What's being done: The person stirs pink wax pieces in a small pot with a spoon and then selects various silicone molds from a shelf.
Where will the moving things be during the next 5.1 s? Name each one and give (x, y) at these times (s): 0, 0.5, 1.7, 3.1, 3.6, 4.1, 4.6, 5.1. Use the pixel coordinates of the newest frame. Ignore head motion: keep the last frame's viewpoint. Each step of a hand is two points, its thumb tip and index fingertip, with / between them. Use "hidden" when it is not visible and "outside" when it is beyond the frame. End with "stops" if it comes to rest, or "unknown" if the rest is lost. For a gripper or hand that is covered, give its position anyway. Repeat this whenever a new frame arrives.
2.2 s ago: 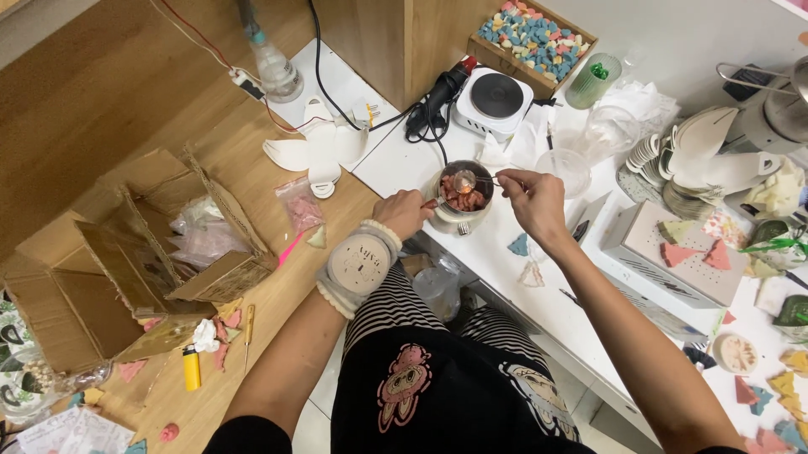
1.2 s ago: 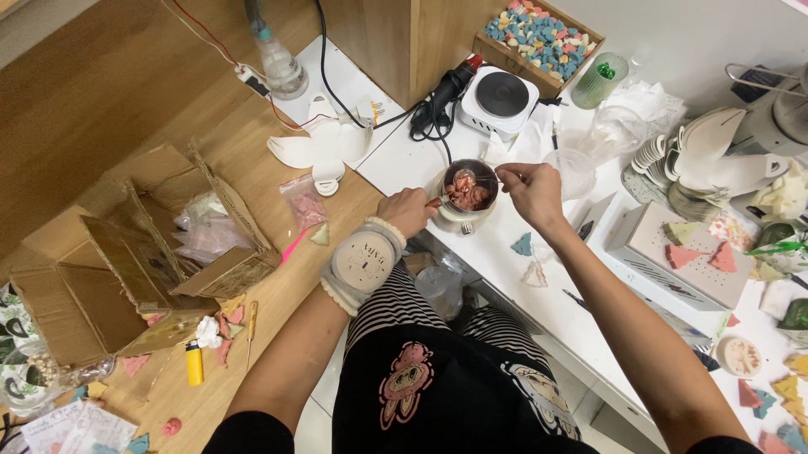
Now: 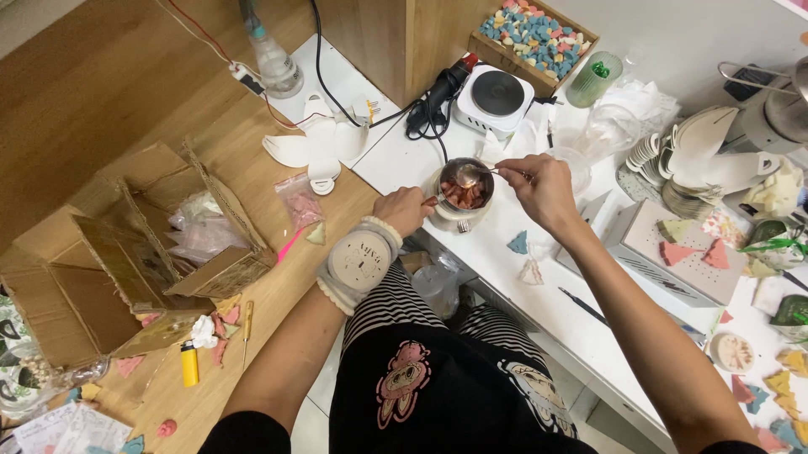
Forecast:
right hand: (504, 171)/(500, 166) (482, 186)/(474, 175) (482, 170)/(480, 167) (493, 195)/(480, 184) (502, 200)/(484, 186) (496, 198)/(483, 186) (504, 201)/(488, 187) (503, 195)/(494, 184)

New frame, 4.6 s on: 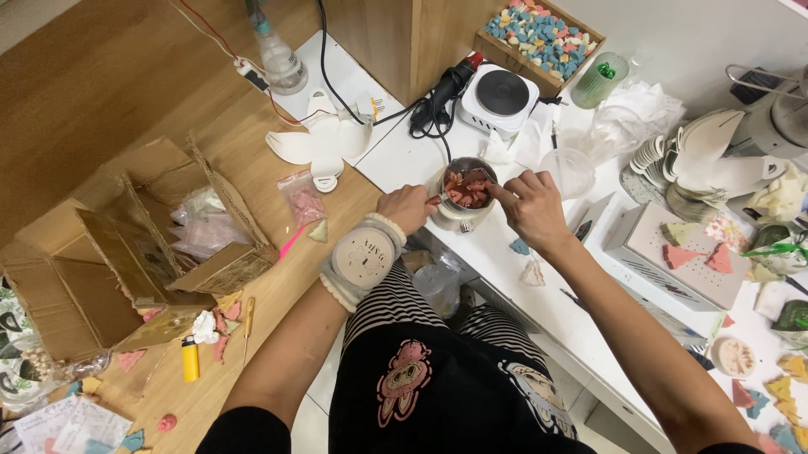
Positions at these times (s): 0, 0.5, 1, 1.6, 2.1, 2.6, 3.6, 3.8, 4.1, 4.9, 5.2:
right hand: (507, 202)/(492, 187) (507, 195)/(497, 184) (493, 190)/(487, 182) (498, 190)/(487, 178) (483, 207)/(475, 193) (516, 163)/(511, 166) (497, 157)/(495, 157) (506, 159)/(504, 160) (506, 148)/(505, 146) (500, 187)/(490, 180) (505, 182)/(499, 177)

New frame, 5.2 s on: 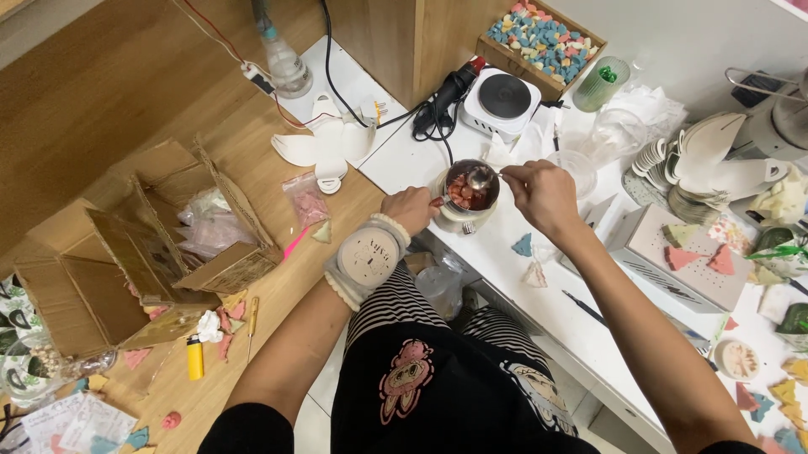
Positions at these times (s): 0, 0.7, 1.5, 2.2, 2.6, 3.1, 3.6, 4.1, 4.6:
metal spoon: (487, 177) (494, 189) (485, 197) (484, 192) (483, 190) (483, 183) (477, 173) (472, 183) (479, 182)
right hand: (508, 183)/(502, 178) (514, 191)/(506, 184) (504, 202)/(495, 197) (493, 182)/(497, 187) (491, 179)/(494, 182) (489, 174)/(490, 176) (500, 173)/(498, 168) (485, 190)/(480, 180) (502, 173)/(499, 169)

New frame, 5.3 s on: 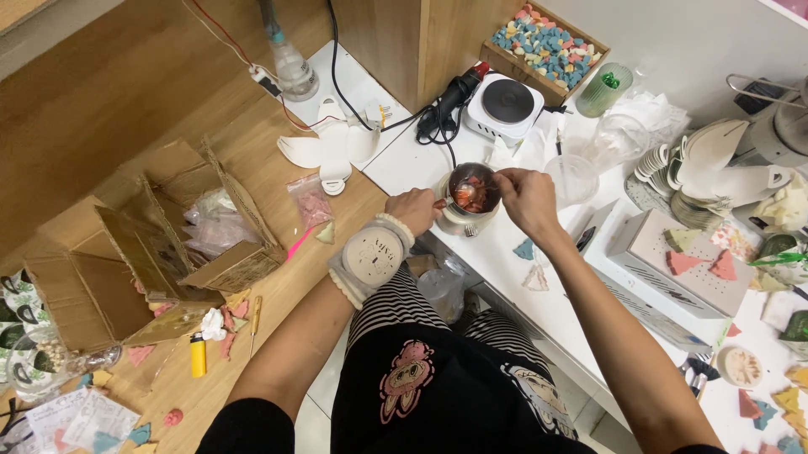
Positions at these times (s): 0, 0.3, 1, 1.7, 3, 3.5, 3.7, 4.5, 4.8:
metal spoon: (481, 187) (478, 185) (491, 174) (497, 190) stops
left hand: (440, 214)/(427, 213) (440, 214)/(427, 212) (440, 214)/(426, 213) (431, 202)/(420, 204) (445, 207)/(434, 204) (457, 208)/(444, 216) (484, 228)/(473, 231) (509, 236)/(506, 231) (503, 205)/(501, 201)
right hand: (497, 176)/(495, 176) (490, 185)/(488, 178) (512, 176)/(509, 171) (484, 231)/(494, 227) (505, 248)/(511, 262) (545, 257)/(548, 274) (556, 264)/(558, 278) (557, 246)/(551, 266) (542, 217)/(541, 230)

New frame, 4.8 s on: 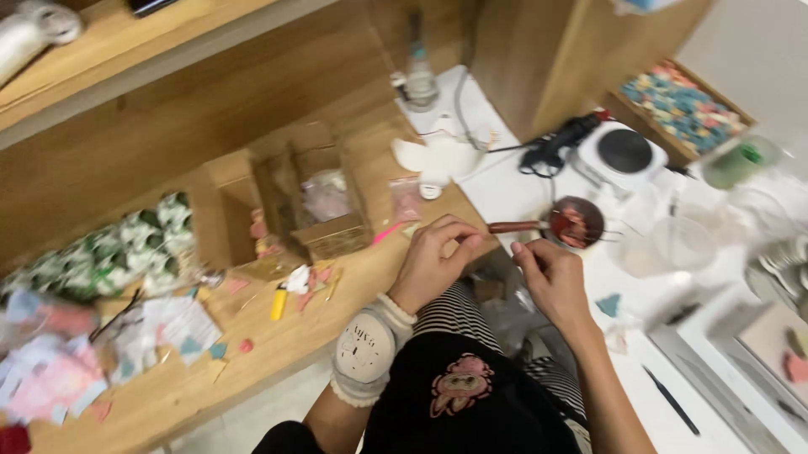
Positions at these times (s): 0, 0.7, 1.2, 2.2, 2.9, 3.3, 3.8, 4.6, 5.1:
white round silicone mold with star-shaped cavity: hidden outside outside (122, 57) (85, 65) (77, 60) (77, 47) outside outside
left hand: (473, 239)/(472, 235) (285, 185)/(285, 180) (181, 113)/(173, 98) (137, 71)/(118, 40) (129, 95)/(123, 73) (133, 95)/(123, 70) (137, 85)/(122, 58) outside/(135, 6) outside
right hand: (514, 245)/(516, 257) (441, 192)/(436, 181) (270, 78)/(257, 49) (183, 98)/(154, 11) (191, 5)/outside outside outside outside outside

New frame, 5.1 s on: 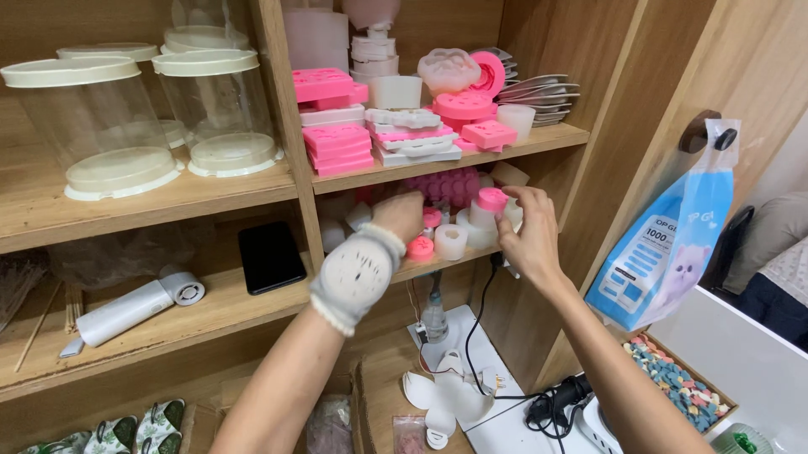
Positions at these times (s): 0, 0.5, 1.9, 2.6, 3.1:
cream cylindrical silicone mold: hidden hidden (450, 190) (441, 192) (472, 209)
left hand: (406, 211)/(406, 207) (403, 187)/(397, 180) (435, 221)/(441, 215) (448, 216)/(457, 209) (456, 236)/(459, 224)
right hand: (499, 217)/(506, 189) (500, 239)/(496, 221) (492, 242)/(500, 205) (490, 238)/(497, 212) (492, 229)/(501, 218)

